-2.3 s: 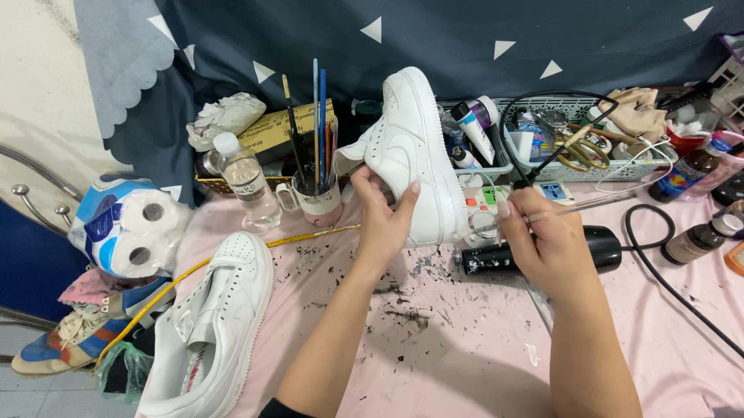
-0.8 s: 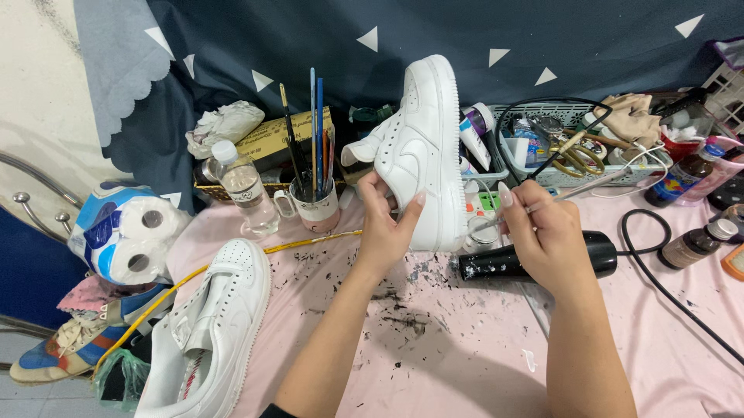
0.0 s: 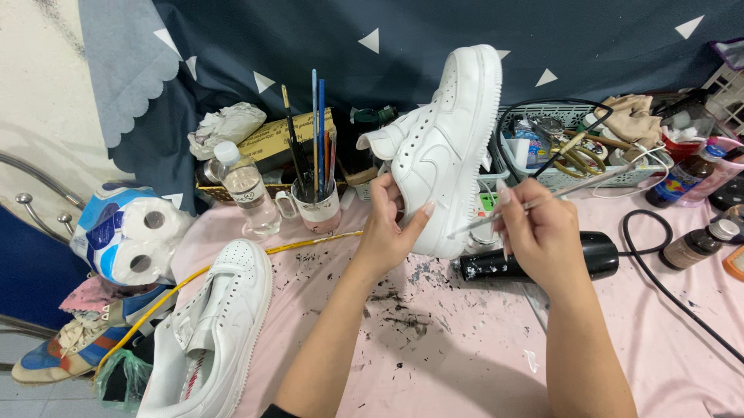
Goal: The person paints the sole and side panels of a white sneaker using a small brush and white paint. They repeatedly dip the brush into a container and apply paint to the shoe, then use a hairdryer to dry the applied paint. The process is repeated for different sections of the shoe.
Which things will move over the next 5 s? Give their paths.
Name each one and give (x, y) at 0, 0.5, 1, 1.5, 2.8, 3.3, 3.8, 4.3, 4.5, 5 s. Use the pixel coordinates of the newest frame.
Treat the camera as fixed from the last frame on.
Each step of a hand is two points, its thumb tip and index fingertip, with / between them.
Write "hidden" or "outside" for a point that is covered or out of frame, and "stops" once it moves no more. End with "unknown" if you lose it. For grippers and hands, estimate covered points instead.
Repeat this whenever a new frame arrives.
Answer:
white sneaker: (445, 151) (445, 152) (437, 152) (415, 147) (406, 160) (404, 163) (405, 163) (403, 172) (403, 173) (400, 179)
clear-handled paintbrush: (539, 201) (559, 224) (554, 227) (556, 235) (522, 264) (553, 258) (553, 240) (529, 273) (550, 276) (562, 277)
left hand: (429, 209)/(403, 174) (427, 208)/(402, 174) (425, 204)/(396, 171) (414, 193)/(382, 165) (404, 186)/(368, 165) (403, 186)/(370, 167) (401, 187)/(369, 167) (391, 185)/(361, 172) (392, 186)/(360, 172) (387, 185)/(358, 177)
right hand: (503, 194)/(504, 215) (514, 194)/(515, 211) (509, 194)/(509, 210) (509, 194)/(509, 203) (469, 238)/(486, 249) (505, 215)/(514, 232) (502, 217)/(505, 230) (486, 241)/(496, 252) (497, 230)/(504, 245) (510, 235)/(515, 248)

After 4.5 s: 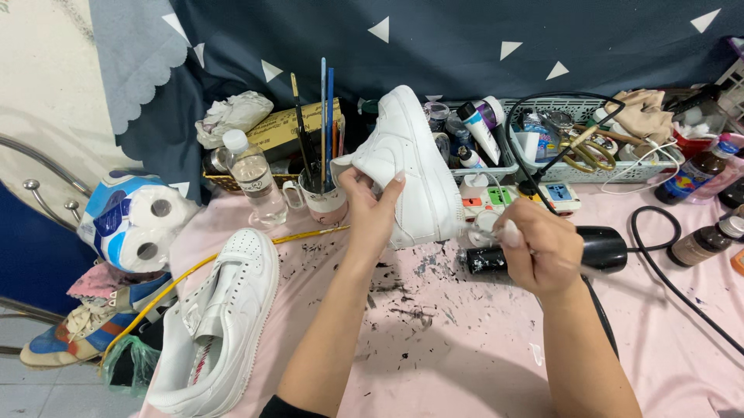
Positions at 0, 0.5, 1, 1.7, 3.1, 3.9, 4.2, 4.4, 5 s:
white sneaker: (410, 165) (408, 170) (414, 158) (469, 165) (458, 163) (442, 146) (430, 136) (421, 133) (409, 151)
clear-handled paintbrush: (558, 267) (570, 268) (560, 240) (592, 213) (580, 210) (556, 271) (583, 253) (559, 280) (587, 287)
left hand: (399, 177)/(368, 163) (394, 176)/(365, 168) (406, 176)/(372, 160) (437, 210)/(418, 172) (427, 206)/(406, 166) (420, 191)/(394, 158) (414, 182)/(385, 153) (410, 178)/(381, 151) (398, 171)/(366, 156)
right hand: (506, 221)/(512, 236) (519, 226)/(523, 239) (508, 220)/(506, 220) (546, 183)/(543, 199) (543, 189)/(532, 214) (509, 224)/(515, 242) (542, 206)/(531, 220) (521, 227)/(522, 238) (543, 239)/(543, 248)

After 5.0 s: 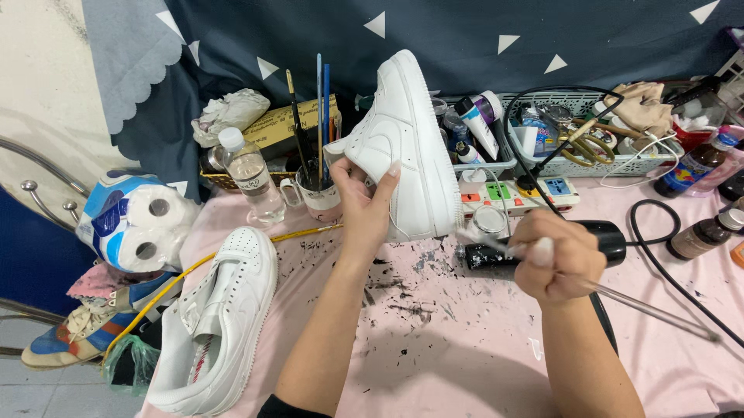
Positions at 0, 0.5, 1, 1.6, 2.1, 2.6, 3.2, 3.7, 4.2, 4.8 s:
white sneaker: (406, 147) (409, 160) (405, 165) (406, 169) (406, 168) (398, 166) (385, 152) (385, 135) (388, 137) (399, 157)
clear-handled paintbrush: (585, 283) (593, 289) (592, 285) (563, 269) (585, 283) (565, 276) (599, 273) (608, 265) (559, 158) (553, 151)
left hand: (395, 167)/(362, 153) (388, 169)/(361, 161) (376, 168)/(355, 168) (373, 171)/(359, 171) (377, 171)/(356, 170) (371, 171)/(348, 170) (373, 170)/(340, 162) (382, 167)/(345, 156) (376, 163)/(341, 148) (371, 164)/(349, 160)
right hand: (540, 235)/(540, 244) (548, 238)/(543, 246) (549, 244)/(541, 245) (529, 232)/(531, 237) (539, 228)/(540, 238) (527, 241)/(528, 240) (554, 226)/(549, 233) (572, 226)/(567, 236) (529, 163)/(540, 178) (505, 173)/(515, 183)

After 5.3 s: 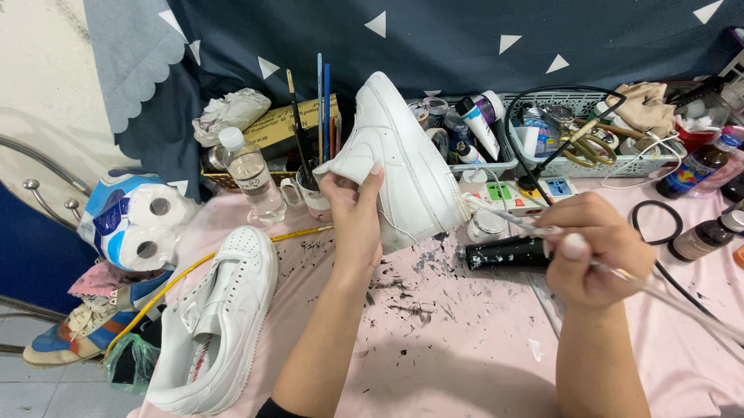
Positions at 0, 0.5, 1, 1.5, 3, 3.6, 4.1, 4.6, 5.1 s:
white sneaker: (396, 159) (398, 158) (395, 156) (397, 153) (397, 155) (397, 120) (396, 111) (378, 117) (376, 128)
clear-handled paintbrush: (604, 267) (595, 293) (606, 253) (610, 230) (602, 268) (614, 219) (615, 213) (601, 290) (601, 287)
left hand: (375, 172)/(348, 163) (380, 172)/(351, 162) (382, 171)/(350, 161) (386, 170)/(352, 158) (386, 171)/(353, 160) (396, 176)/(355, 154) (397, 180)/(354, 157) (380, 171)/(336, 152) (366, 168)/(333, 155)
right hand: (576, 235)/(575, 237) (539, 233)/(545, 245) (548, 217)/(558, 229) (589, 198)/(586, 213) (562, 222)/(562, 234) (640, 184)/(622, 214) (647, 176)/(621, 211) (580, 248)/(573, 247) (566, 234)/(558, 238)

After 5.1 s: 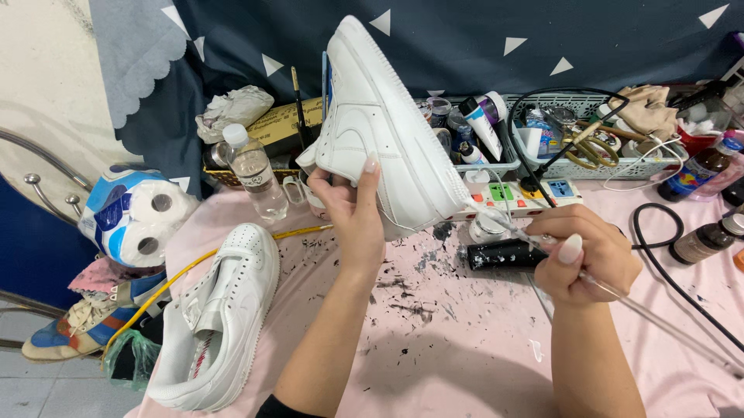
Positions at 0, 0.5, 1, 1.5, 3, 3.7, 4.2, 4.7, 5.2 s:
white sneaker: (380, 127) (387, 136) (388, 140) (400, 154) (390, 118) (405, 109) (427, 111) (448, 122) (456, 126)
clear-handled paintbrush: (604, 288) (606, 277) (608, 282) (610, 273) (605, 273) (582, 275) (608, 263) (600, 269) (601, 238)
left hand: (369, 166)/(336, 153) (372, 166)/(342, 155) (370, 167)/(341, 157) (365, 168)/(347, 164) (390, 172)/(351, 153) (401, 181)/(360, 155) (411, 195)/(375, 167) (421, 198)/(388, 163) (425, 201)/(394, 165)
right hand: (570, 234)/(561, 238) (580, 222)/(563, 226) (569, 227)/(559, 237) (580, 226)/(580, 237) (547, 223)/(553, 239) (548, 226)/(547, 231) (557, 217)/(557, 231) (557, 202)/(549, 221) (564, 198)/(560, 222)

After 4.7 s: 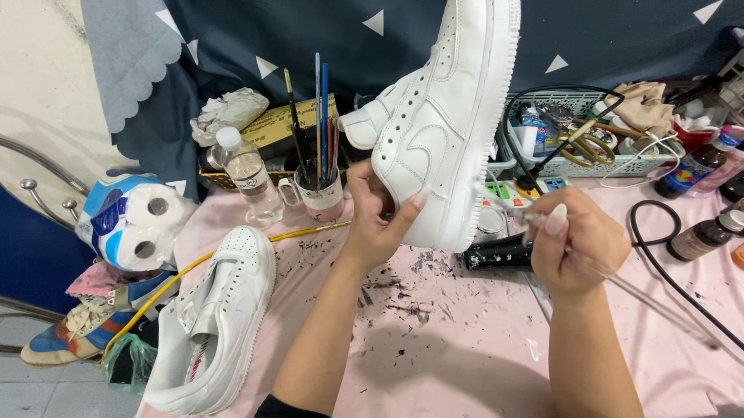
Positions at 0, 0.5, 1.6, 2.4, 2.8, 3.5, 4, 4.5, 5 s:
white sneaker: (446, 122) (454, 125) (447, 134) (446, 143) (456, 146) (434, 141) (416, 145) (402, 146) (378, 149)
clear-handled paintbrush: (599, 269) (600, 238) (543, 272) (559, 267) (570, 231) (578, 262) (557, 282) (544, 291) (588, 250)
left hand: (419, 198)/(386, 163) (423, 202)/(392, 165) (434, 194)/(406, 164) (437, 193)/(409, 165) (441, 201)/(415, 169) (428, 188)/(399, 161) (412, 175)/(380, 158) (396, 172)/(362, 160) (375, 179)/(341, 175)
right hand: (556, 202)/(548, 221) (563, 198)/(559, 222) (505, 215)/(524, 238) (506, 228)/(514, 244) (538, 189)/(535, 205) (525, 204)/(523, 233) (515, 221)/(520, 234) (502, 240)/(518, 251) (569, 212)/(566, 234)

